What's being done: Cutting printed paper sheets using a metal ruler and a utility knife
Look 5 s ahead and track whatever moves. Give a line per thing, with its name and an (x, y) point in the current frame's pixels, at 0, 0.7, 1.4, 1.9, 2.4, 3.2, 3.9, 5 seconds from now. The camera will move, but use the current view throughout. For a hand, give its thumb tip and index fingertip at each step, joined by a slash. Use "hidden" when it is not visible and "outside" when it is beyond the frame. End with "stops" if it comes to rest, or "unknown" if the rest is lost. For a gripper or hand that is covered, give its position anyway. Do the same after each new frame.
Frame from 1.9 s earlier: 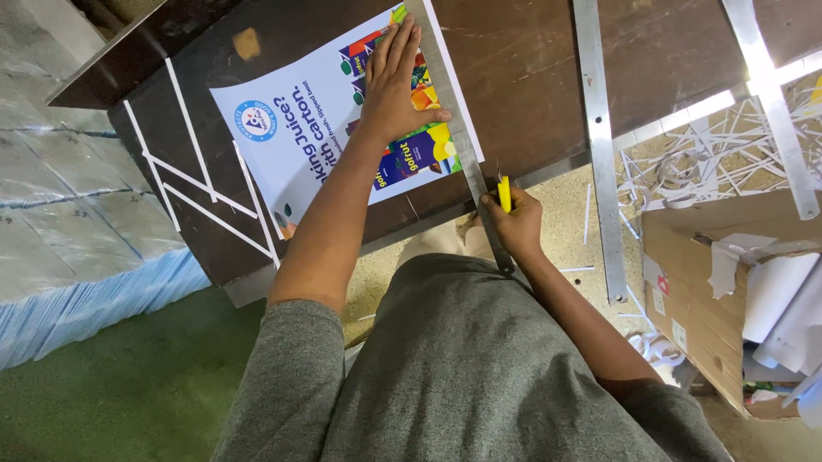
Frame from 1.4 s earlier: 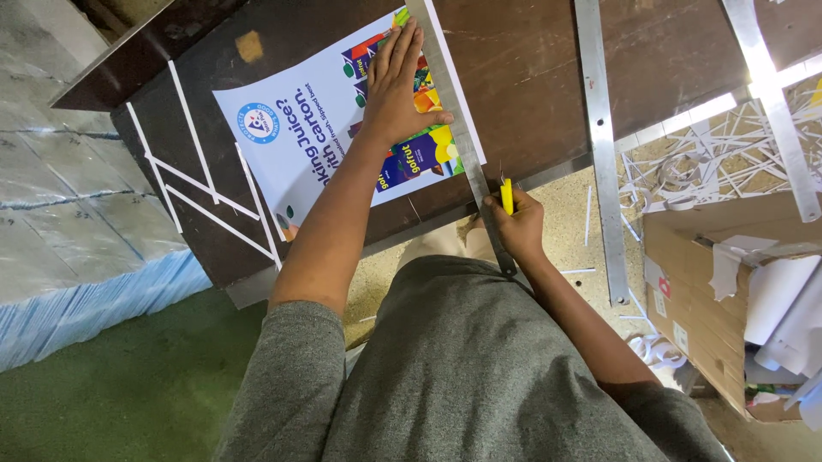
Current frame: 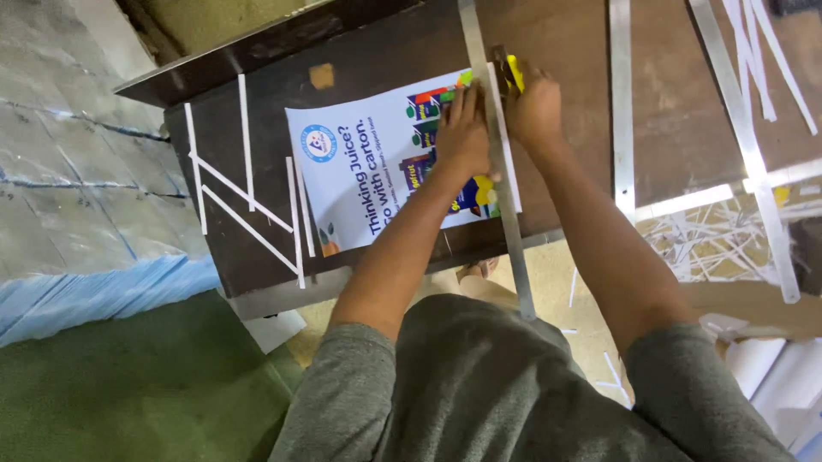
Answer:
yellow utility knife: (515, 73) (502, 78) (517, 188) (526, 247) (532, 265) (598, 224) (690, 425) outside
short steel ruler: (497, 154) (507, 154) (501, 155) (495, 155) (496, 160) (602, 98) (577, 106) (577, 106)
printed juice poster: (396, 160) (399, 162) (389, 159) (390, 162) (391, 169) (267, 147) (670, 292) outside
left hand: (498, 182)/(479, 90) (498, 181)/(482, 88) (493, 173)/(477, 85) (494, 177)/(477, 86) (339, 186)/(312, 185) (225, 193)/(221, 184) (558, 278)/(569, 266) (722, 454)/(731, 451)
right hand: (519, 90)/(516, 63) (508, 93)/(502, 69) (523, 203)/(516, 175) (534, 264)/(529, 233) (512, 276)/(538, 259) (592, 230)/(609, 207) (679, 419)/(678, 428) outside

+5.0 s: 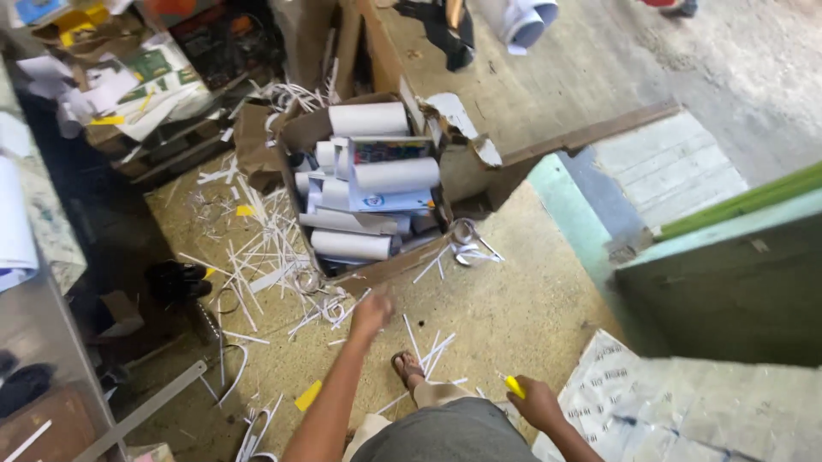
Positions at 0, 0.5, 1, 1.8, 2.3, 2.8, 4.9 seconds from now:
yellow utility knife: (515, 386) (369, 373) outside outside outside outside hidden
white paper strip: (28, 440) (28, 440) outside outside hidden hidden hidden
left hand: (387, 305)/(387, 290) outside outside outside outside outside outside
right hand: (508, 394)/(513, 387) (364, 394)/(364, 374) outside outside outside outside unknown

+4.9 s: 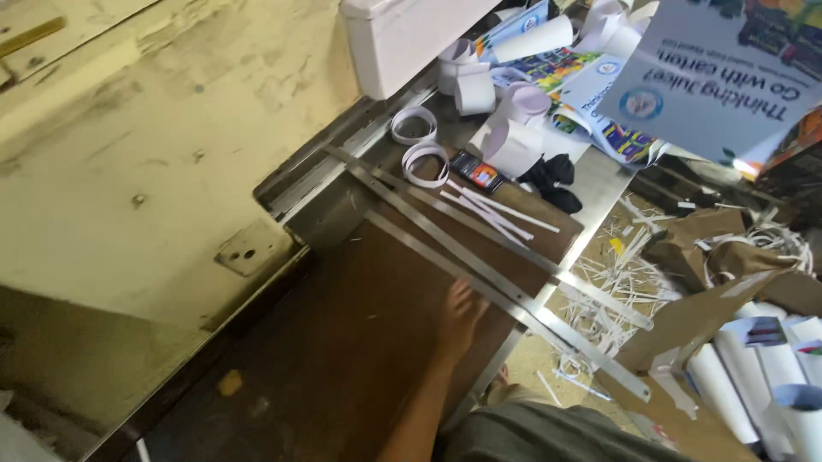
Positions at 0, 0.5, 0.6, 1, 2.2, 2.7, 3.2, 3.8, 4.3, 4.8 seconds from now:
yellow utility knife: hidden hidden hidden (573, 210) (543, 333) (568, 319) outside outside outside outside
short steel ruler: (478, 282) (478, 282) (478, 282) hidden (462, 273) (489, 272) (388, 365) (329, 401) (331, 404) (337, 410)
long printed juice poster sheet: hidden (609, 235) (546, 222) (387, 329) (367, 373) (362, 368) (360, 374) (355, 377) stops
left hand: (489, 298)/(463, 281) (496, 335)/(478, 335) (413, 345)/(411, 353) outside (378, 393)/(331, 384) (326, 393)/(306, 377) (322, 389)/(305, 372) (338, 397)/(303, 371) (346, 409)/(304, 372) (347, 408)/(302, 370)

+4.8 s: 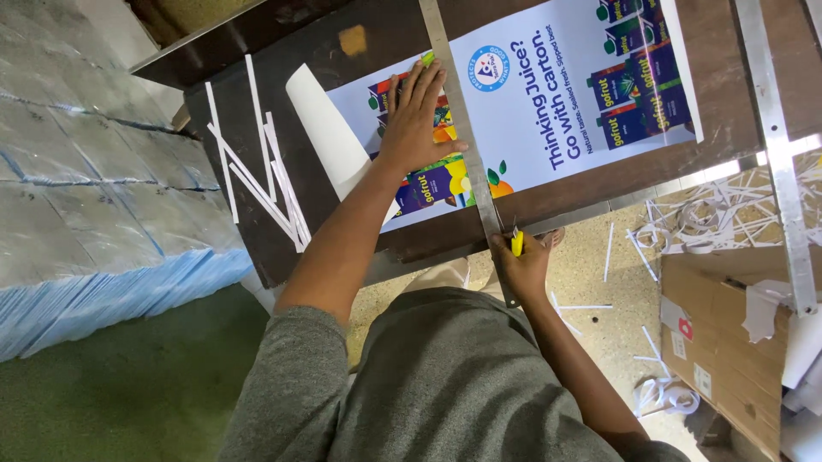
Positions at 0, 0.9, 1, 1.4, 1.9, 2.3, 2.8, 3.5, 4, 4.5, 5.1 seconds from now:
yellow utility knife: (516, 243) (518, 241) (519, 241) (519, 242) (518, 241) (517, 242) (516, 242) (488, 66) (466, 48) (465, 64) (493, 185)
left hand: (472, 145)/(444, 72) (473, 143)/(444, 67) (473, 142)/(444, 67) (474, 143)/(444, 67) (473, 143)/(444, 68) (472, 144)/(444, 69) (470, 143)/(443, 68) (475, 163)/(442, 64) stops
right hand: (495, 239)/(500, 250) (498, 238)/(504, 247) (498, 238)/(502, 248) (498, 238)/(503, 248) (498, 238)/(503, 249) (497, 238)/(502, 248) (497, 237)/(501, 246) (495, 93)/(493, 59) (478, 65)/(463, 34) (476, 83)/(465, 54) (500, 203)/(492, 173)

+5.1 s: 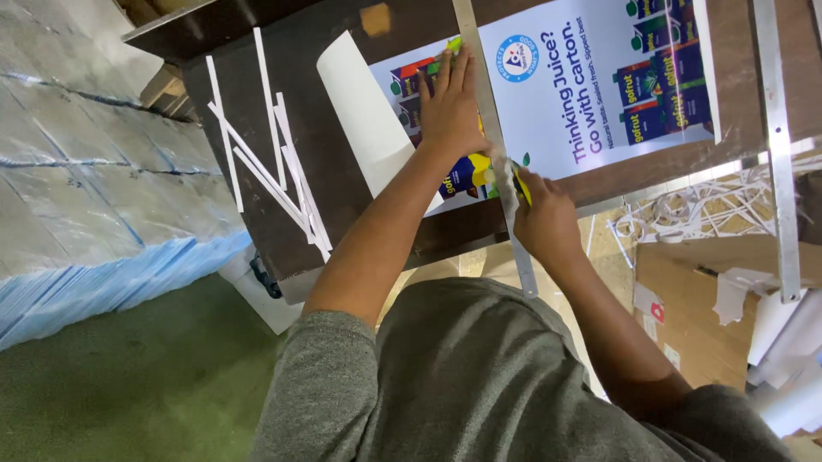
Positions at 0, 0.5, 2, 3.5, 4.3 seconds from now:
yellow utility knife: (521, 184) (534, 236) (730, 241) outside outside
short steel ruler: (493, 135) (493, 140) (754, 98) outside (747, 101)
long printed juice poster sheet: (533, 103) (607, 85) (607, 85) (607, 85) (596, 70)
printed juice poster: hidden (412, 128) (273, 132) outside hidden
left hand: (495, 155)/(472, 56) (494, 156)/(471, 55) (209, 216)/(194, 193) outside (573, 109)/(537, 85)
right hand: (528, 201)/(520, 172) (537, 246)/(536, 216) (718, 250)/(744, 213) outside outside

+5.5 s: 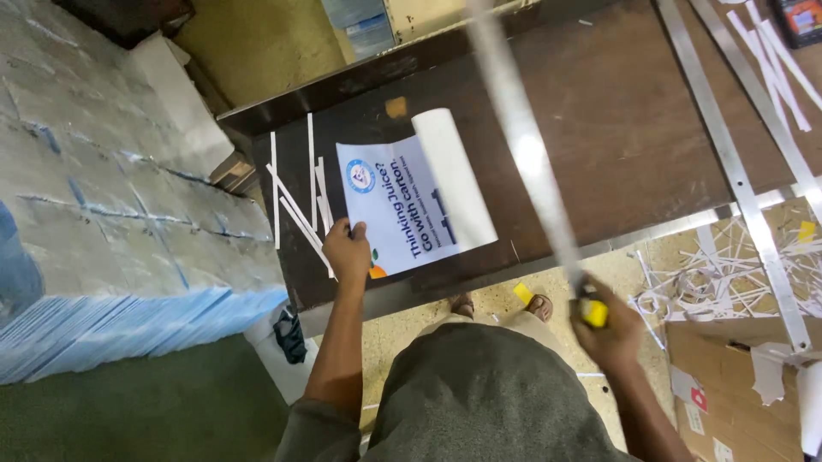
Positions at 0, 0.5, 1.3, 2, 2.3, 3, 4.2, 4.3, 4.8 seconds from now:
yellow utility knife: (593, 312) (515, 292) (568, 278) (592, 271) (595, 256) (596, 252) stops
short steel ruler: (529, 154) (457, 187) (542, 173) (557, 187) (559, 179) stops
long printed juice poster sheet: (414, 195) (430, 191) (461, 189) (462, 187) (462, 184) stops
left hand: (363, 226)/(353, 223) (378, 214)/(372, 210) (408, 215)/(381, 174) (557, 185)/(535, 139) (554, 176)/(537, 135) (557, 183)/(539, 132) (558, 193)/(539, 133) stops
right hand: (569, 307)/(584, 285) (511, 294)/(516, 269) (564, 275)/(575, 255) (573, 275)/(579, 275) (572, 263)/(579, 260) (570, 252)/(578, 261) stops

